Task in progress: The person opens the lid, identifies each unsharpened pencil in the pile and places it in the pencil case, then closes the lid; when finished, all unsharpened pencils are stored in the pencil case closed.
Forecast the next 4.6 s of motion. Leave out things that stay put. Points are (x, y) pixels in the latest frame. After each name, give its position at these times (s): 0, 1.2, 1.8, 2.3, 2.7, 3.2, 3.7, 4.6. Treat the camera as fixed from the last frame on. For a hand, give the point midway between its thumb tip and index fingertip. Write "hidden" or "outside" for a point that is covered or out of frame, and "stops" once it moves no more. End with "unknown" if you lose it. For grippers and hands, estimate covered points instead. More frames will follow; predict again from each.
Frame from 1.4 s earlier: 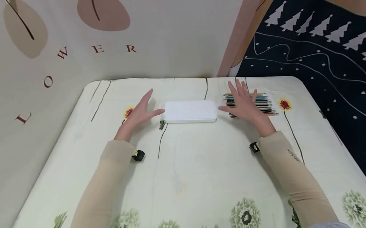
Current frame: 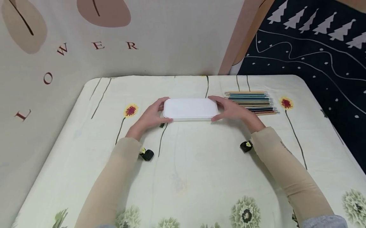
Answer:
white plastic pencil case: (190, 110) (190, 109) (191, 109) (190, 107) (191, 102) stops
right hand: (205, 108) (205, 108) (207, 103) (211, 92) (212, 83) (211, 83) (211, 81) (247, 82)

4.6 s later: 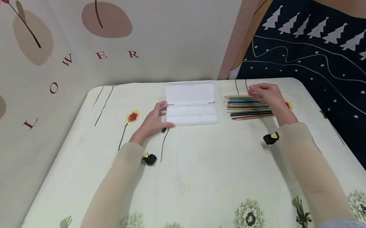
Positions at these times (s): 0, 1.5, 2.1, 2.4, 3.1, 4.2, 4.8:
black pencil: (252, 112) (252, 112) (252, 112) (253, 112) (256, 110) (252, 105) (242, 101)
right hand: (245, 86) (271, 107) (271, 110) (271, 109) (275, 104) (273, 98) (263, 94)

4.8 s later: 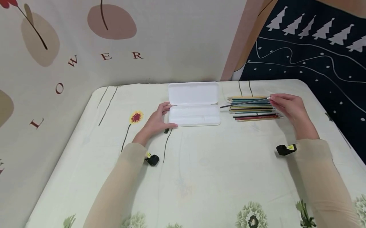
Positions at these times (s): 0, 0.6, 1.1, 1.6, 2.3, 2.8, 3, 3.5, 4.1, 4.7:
black pencil: (245, 103) (227, 102) (213, 106) (202, 110) (194, 110) stops
right hand: (266, 96) (246, 93) (230, 96) (218, 103) (214, 107) (221, 104) (225, 103) (238, 102) (255, 102) (271, 103)

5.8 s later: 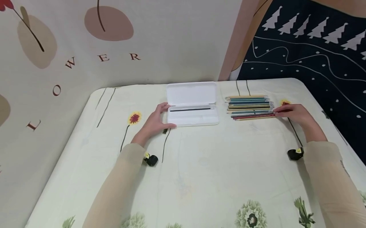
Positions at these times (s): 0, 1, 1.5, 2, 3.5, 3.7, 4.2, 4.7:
black and white striped pencil: (253, 115) (252, 112) (253, 109) (252, 105) (225, 105) (221, 106) (209, 109) (198, 111)
right hand: (270, 111) (270, 109) (272, 103) (272, 99) (243, 95) (238, 96) (225, 101) (214, 105)

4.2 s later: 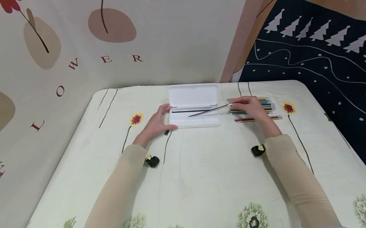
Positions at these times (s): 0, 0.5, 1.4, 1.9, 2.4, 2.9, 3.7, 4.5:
black and white striped pencil: (210, 110) (200, 112) (194, 116) stops
right hand: (227, 102) (216, 106) (212, 110) (216, 109) (221, 107) (232, 105) (256, 104) (277, 109)

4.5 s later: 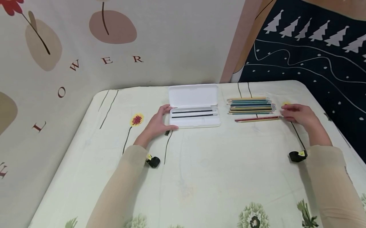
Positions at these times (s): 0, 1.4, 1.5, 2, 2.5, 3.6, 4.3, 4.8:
pink patterned pencil: (258, 118) (256, 117) (256, 117) (254, 112) (251, 110) (220, 109) (201, 112) (194, 113)
right hand: (277, 109) (275, 114) (276, 113) (278, 109) (271, 106) (237, 102) (219, 105) (212, 107)

